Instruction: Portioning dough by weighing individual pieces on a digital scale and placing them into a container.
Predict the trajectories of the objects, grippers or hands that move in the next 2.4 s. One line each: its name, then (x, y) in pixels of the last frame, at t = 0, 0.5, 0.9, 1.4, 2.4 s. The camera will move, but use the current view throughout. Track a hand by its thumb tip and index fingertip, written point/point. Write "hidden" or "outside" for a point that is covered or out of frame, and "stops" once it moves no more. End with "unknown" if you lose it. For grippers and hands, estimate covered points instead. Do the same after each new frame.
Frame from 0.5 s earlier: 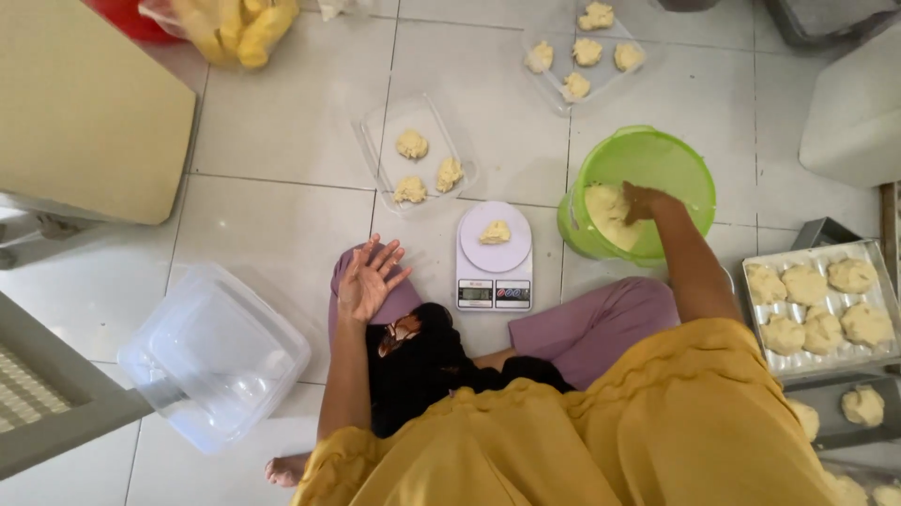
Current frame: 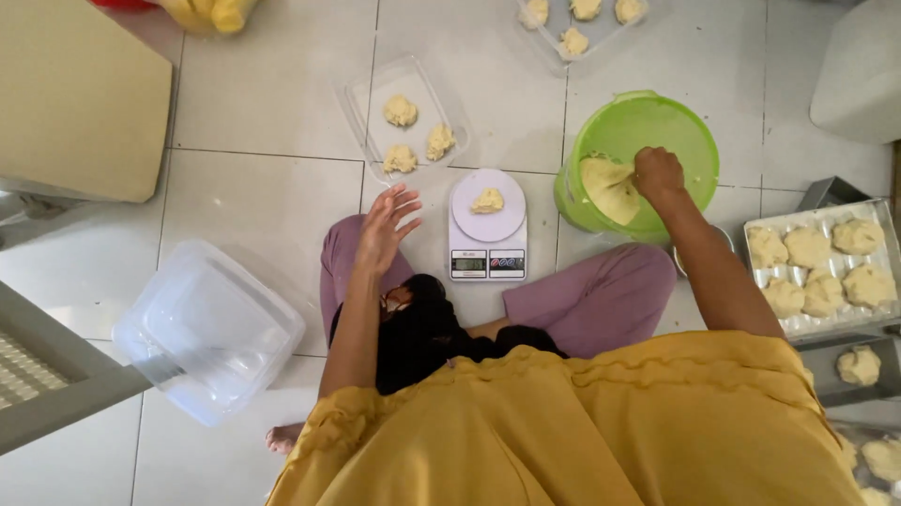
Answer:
small torn piece of pale yellow dough: (629, 173) (643, 183) (657, 181) (673, 172) (524, 195)
left hand: (390, 199)/(402, 186) (610, 198)/(621, 168) (647, 198)/(646, 189) (649, 196)/(651, 186) (342, 209)/(357, 194)
right hand: (640, 175)/(645, 173) (653, 185)/(657, 176) (662, 183)/(663, 177) (688, 173)/(690, 163) (531, 202)/(522, 178)

